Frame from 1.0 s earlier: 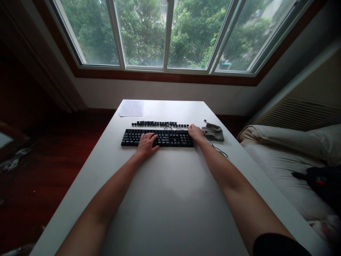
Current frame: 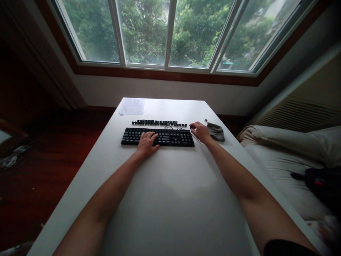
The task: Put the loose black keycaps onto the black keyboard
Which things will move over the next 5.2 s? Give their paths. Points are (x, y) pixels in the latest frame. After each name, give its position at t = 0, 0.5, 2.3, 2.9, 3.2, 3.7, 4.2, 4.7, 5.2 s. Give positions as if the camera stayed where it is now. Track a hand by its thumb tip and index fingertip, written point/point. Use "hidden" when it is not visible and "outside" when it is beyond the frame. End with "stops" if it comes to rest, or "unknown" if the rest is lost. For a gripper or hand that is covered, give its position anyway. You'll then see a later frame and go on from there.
right hand: (192, 129)/(189, 127) (193, 133)/(190, 130) (192, 126)/(190, 130) (193, 135)/(190, 133) (193, 135)/(190, 134) (193, 136)/(192, 132) (194, 135)/(191, 133) (192, 133)/(190, 134) (188, 126)/(187, 123)

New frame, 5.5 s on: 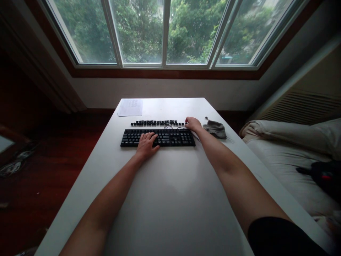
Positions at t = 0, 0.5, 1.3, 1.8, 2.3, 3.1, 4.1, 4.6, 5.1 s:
black keycap: (186, 124) (188, 129) (187, 131) (187, 129) hidden hidden hidden hidden hidden
right hand: (187, 125)/(186, 123) (189, 130)/(187, 130) (188, 133)/(186, 132) (188, 128)/(186, 129) (185, 123)/(187, 127) (185, 123)/(185, 123) (186, 128)/(184, 126) (186, 131)/(184, 129) (186, 132)/(184, 131)

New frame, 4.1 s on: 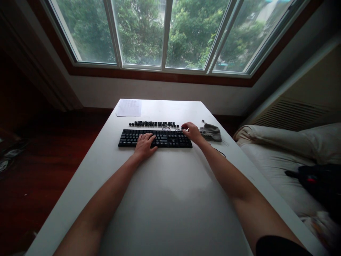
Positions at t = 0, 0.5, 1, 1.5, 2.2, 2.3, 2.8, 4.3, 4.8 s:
right hand: (184, 130)/(182, 128) (184, 133)/(182, 131) (184, 134)/(182, 133) (183, 129)/(183, 130) (182, 128)/(182, 130) (183, 127)/(182, 130) (188, 135)/(184, 134) (180, 128)/(179, 126) (178, 127)/(177, 125)

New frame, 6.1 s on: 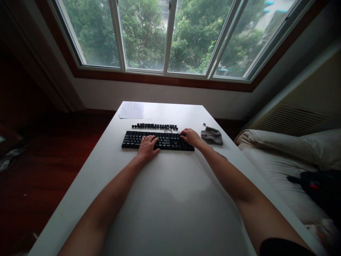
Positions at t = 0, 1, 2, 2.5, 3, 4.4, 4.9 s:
black keycap: (176, 129) (176, 129) (176, 129) (176, 129) (177, 129) (193, 131) (189, 130)
right hand: (181, 136)/(180, 136) (181, 137)/(180, 134) (177, 141)/(177, 135) (180, 131)/(179, 130) (178, 130)/(178, 128) (194, 129)/(193, 132) (189, 132)/(189, 131)

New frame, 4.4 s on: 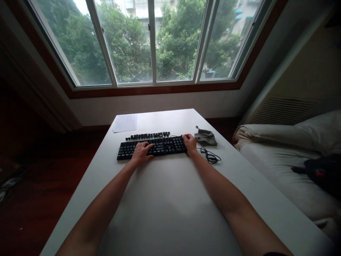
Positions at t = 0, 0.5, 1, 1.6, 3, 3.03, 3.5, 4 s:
black keycap: (182, 137) (179, 137) (171, 137) (169, 138) stops
right hand: (183, 134)/(183, 137) (179, 138)/(180, 138) (172, 140)/(171, 138) stops

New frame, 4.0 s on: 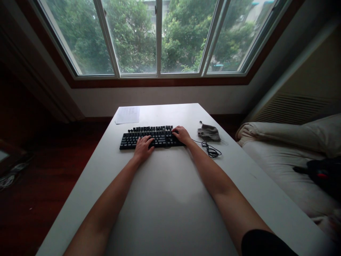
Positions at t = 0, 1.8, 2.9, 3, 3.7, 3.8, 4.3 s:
right hand: (173, 133)/(172, 132) (165, 123)/(169, 127) (171, 127)/(171, 127) (172, 127)/(171, 126) (170, 134)/(168, 134) stops

